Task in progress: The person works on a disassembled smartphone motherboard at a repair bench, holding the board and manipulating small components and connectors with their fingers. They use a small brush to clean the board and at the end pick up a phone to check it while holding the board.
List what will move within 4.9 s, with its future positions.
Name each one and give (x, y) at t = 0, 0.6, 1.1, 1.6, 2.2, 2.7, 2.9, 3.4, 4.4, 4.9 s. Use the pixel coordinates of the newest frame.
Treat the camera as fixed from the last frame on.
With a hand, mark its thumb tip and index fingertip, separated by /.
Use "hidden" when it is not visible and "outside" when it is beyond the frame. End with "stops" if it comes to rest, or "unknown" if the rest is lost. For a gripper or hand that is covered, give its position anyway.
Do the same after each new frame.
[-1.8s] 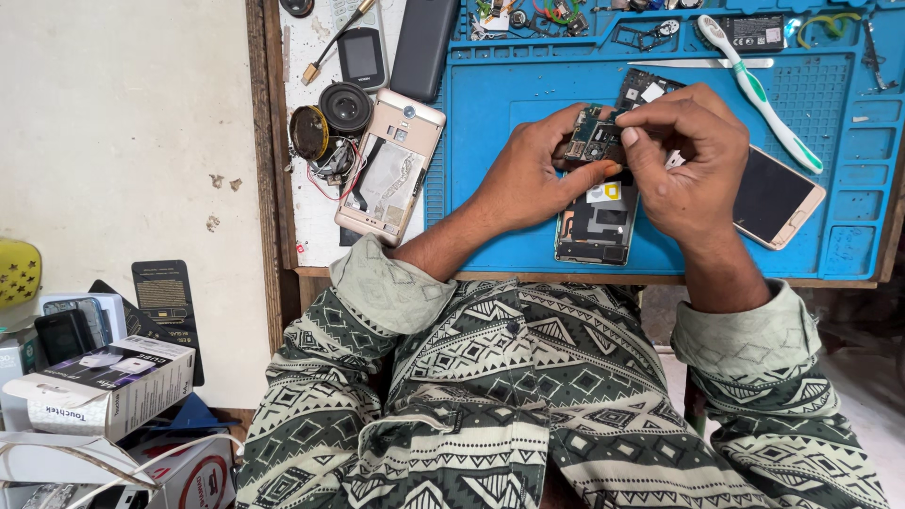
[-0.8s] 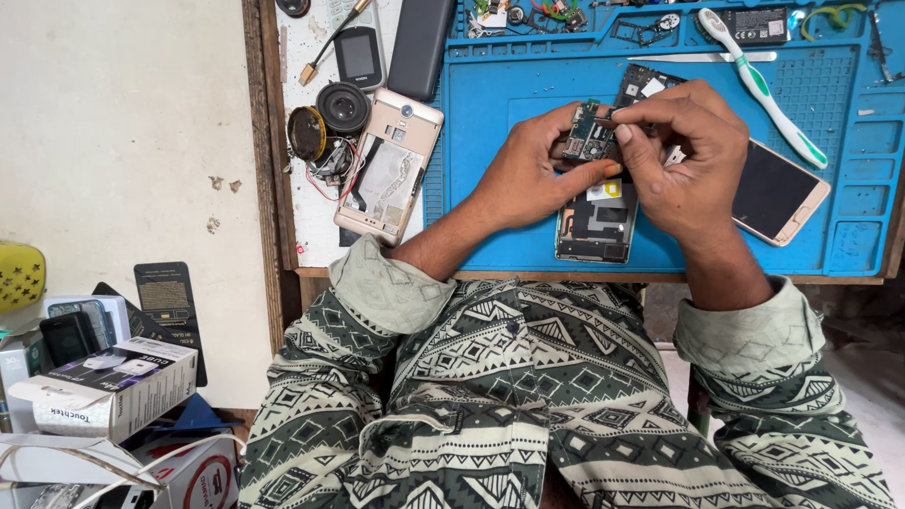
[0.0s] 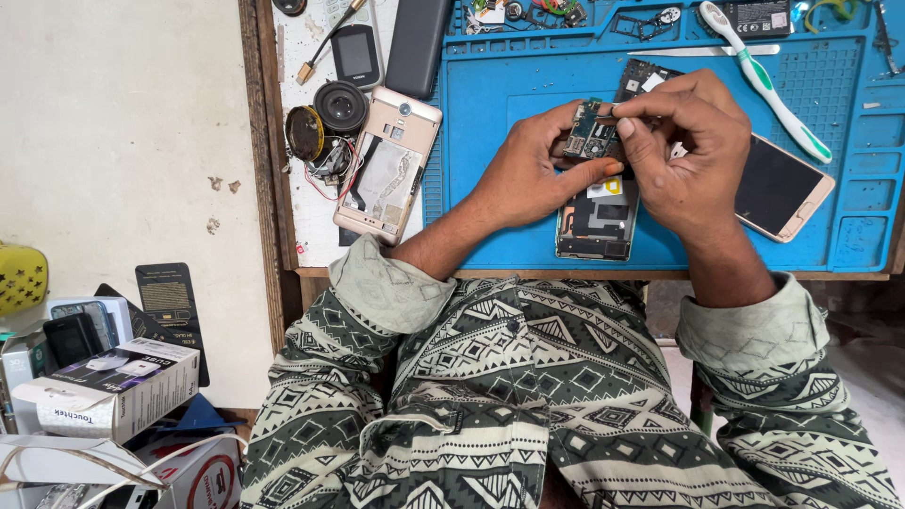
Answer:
green smartphone motherboard: (598, 131) (596, 133) (603, 134) (608, 129) (612, 120) (613, 118) (612, 117) (614, 111) stops
small metal scalpel blade: (608, 116) (603, 119) (621, 115) (651, 93) (615, 128) (617, 133) (617, 130) (617, 124) stops
left hand: (615, 169)/(618, 125) (614, 170)/(614, 129) (616, 169)/(616, 132) (617, 166)/(623, 115) (607, 152)/(624, 102) (608, 151)/(620, 97) (607, 149)/(619, 107) (578, 118)/(612, 122) stops
right hand: (621, 119)/(624, 111) (619, 122)/(620, 117) (638, 114)/(642, 115) (657, 101)/(669, 78) (640, 139)/(630, 135) (632, 145)/(625, 146) (621, 146)/(620, 146) (632, 135)/(618, 133) (614, 141)/(611, 132) (619, 137)/(610, 135)

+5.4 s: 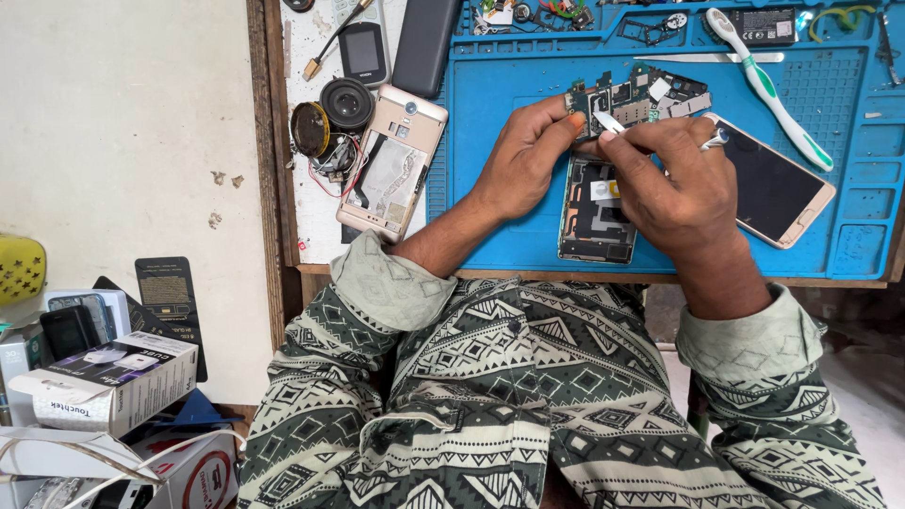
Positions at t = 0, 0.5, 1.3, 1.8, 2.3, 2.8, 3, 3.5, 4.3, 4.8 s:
green smartphone motherboard: (611, 106) (608, 103) (609, 104) (614, 113) (612, 117) (620, 132) (624, 138) stops
small metal scalpel blade: (611, 123) (606, 119) (606, 128) (681, 89) (625, 109) (636, 115) (641, 120) (637, 121) stops
left hand: (578, 117)/(602, 132) (575, 117)/(603, 130) (575, 115)/(606, 124) (579, 115)/(610, 96) (603, 139)/(614, 86) (609, 148)/(618, 74) (613, 156)/(627, 85) stops
right hand: (613, 142)/(607, 136) (608, 142)/(604, 131) (618, 143)/(607, 143) (681, 108)/(696, 90) (641, 124)/(646, 112) (654, 117)/(655, 111) (658, 114)/(659, 115) (649, 112)/(653, 119) stops

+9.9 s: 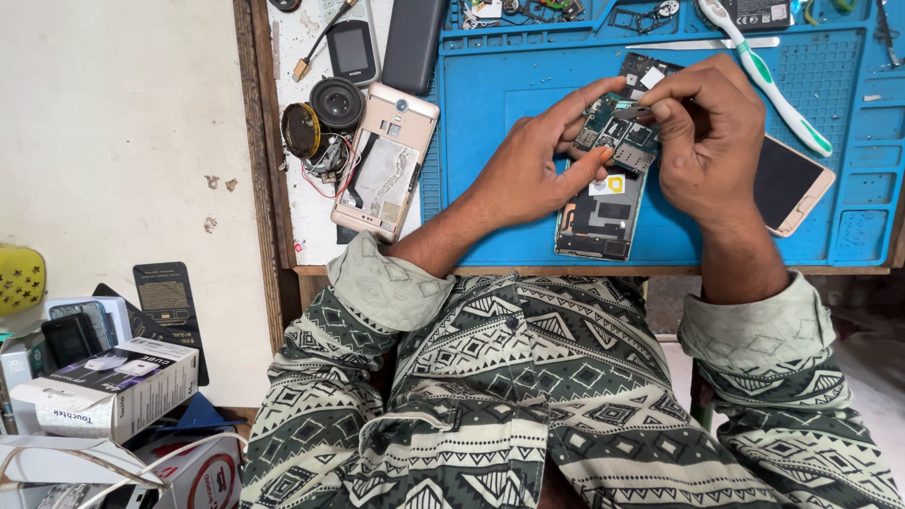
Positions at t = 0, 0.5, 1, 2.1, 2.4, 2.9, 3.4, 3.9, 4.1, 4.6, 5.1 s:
green smartphone motherboard: (618, 133) (615, 133) (613, 132) (612, 132) (611, 132) (613, 132) (611, 133) (620, 132) (620, 134) (622, 135) (596, 116)
small metal scalpel blade: (635, 110) (625, 114) (622, 117) (620, 116) (618, 119) (617, 122) (609, 129) (672, 90) (686, 77) (674, 98) (649, 130)
left hand: (605, 156)/(619, 76) (605, 157)/(616, 75) (606, 157)/(615, 75) (604, 155)/(614, 74) (605, 156)/(613, 75) (606, 156)/(614, 74) (603, 157)/(613, 75) (602, 157)/(616, 78) (603, 157)/(616, 80) (611, 153)/(619, 89) (589, 126)/(583, 55)
right hand: (653, 99)/(650, 101) (639, 99)/(641, 107) (637, 101)/(637, 108) (634, 101)/(634, 110) (632, 104)/(632, 112) (633, 103)/(632, 114) (628, 107)/(628, 116) (702, 74)/(695, 79) (721, 70)/(710, 71) (697, 92)/(694, 89) (785, 75)/(792, 60)

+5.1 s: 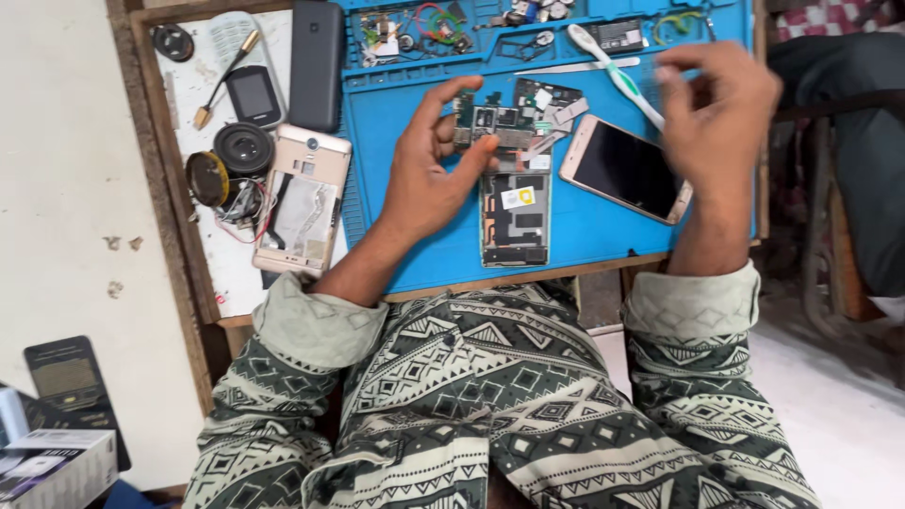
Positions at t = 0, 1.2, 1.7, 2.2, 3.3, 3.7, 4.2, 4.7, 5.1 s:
green smartphone motherboard: (498, 133) (521, 129) (521, 132) (515, 132) (527, 151) stops
white and green toothbrush: (626, 83) (570, 129) (582, 125) (558, 126) (592, 146) (594, 160) (604, 188) stops
small metal scalpel blade: (547, 141) hidden hidden hidden (550, 139) (544, 153) (544, 175) stops
left hand: (494, 143)/(477, 79) (504, 144)/(510, 133) (505, 147)/(512, 130) (503, 148)/(511, 136) (512, 169)/(524, 148) (515, 167)/(531, 143) (513, 144)/(511, 161) (509, 149)/(518, 160) (507, 148)/(519, 159)
right hand: (651, 84)/(654, 71) (538, 126)/(585, 120) (539, 130)/(586, 119) (530, 138)/(575, 126) (566, 156)/(570, 128) (563, 156)/(565, 142) (546, 175)/(561, 163) stops

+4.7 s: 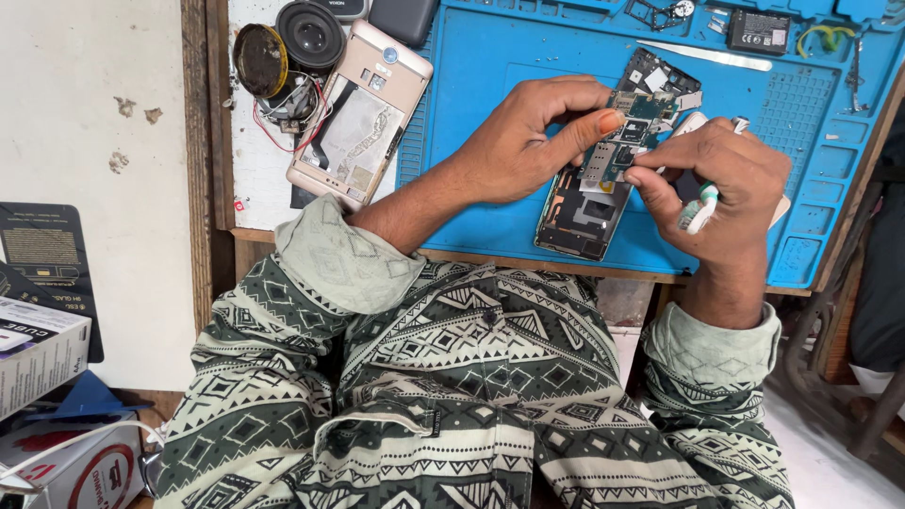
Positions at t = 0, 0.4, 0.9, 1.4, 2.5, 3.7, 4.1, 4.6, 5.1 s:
green smartphone motherboard: (625, 140) (622, 141) (624, 137) (605, 89) (600, 68) (617, 93) (622, 129) stops
white and green toothbrush: (703, 205) (699, 204) (705, 191) (784, 108) (812, 151) stops
small metal scalpel blade: (624, 168) (621, 168) (622, 163) hidden hidden (690, 96) (648, 111) (628, 124) (624, 125)
left hand: (615, 128)/(610, 141) (613, 127)/(610, 140) (614, 117)/(606, 143) (591, 73)/(597, 90) (578, 75)/(582, 21) (596, 115)/(600, 73) (601, 143)/(606, 122) stops
right hand: (628, 171)/(648, 161) (624, 171)/(646, 162) (623, 164)/(647, 159) (726, 119)/(735, 106) (636, 143)/(633, 131) (694, 110)/(713, 95) (661, 122)/(665, 109) (647, 133)/(648, 121) (647, 134)/(647, 121)

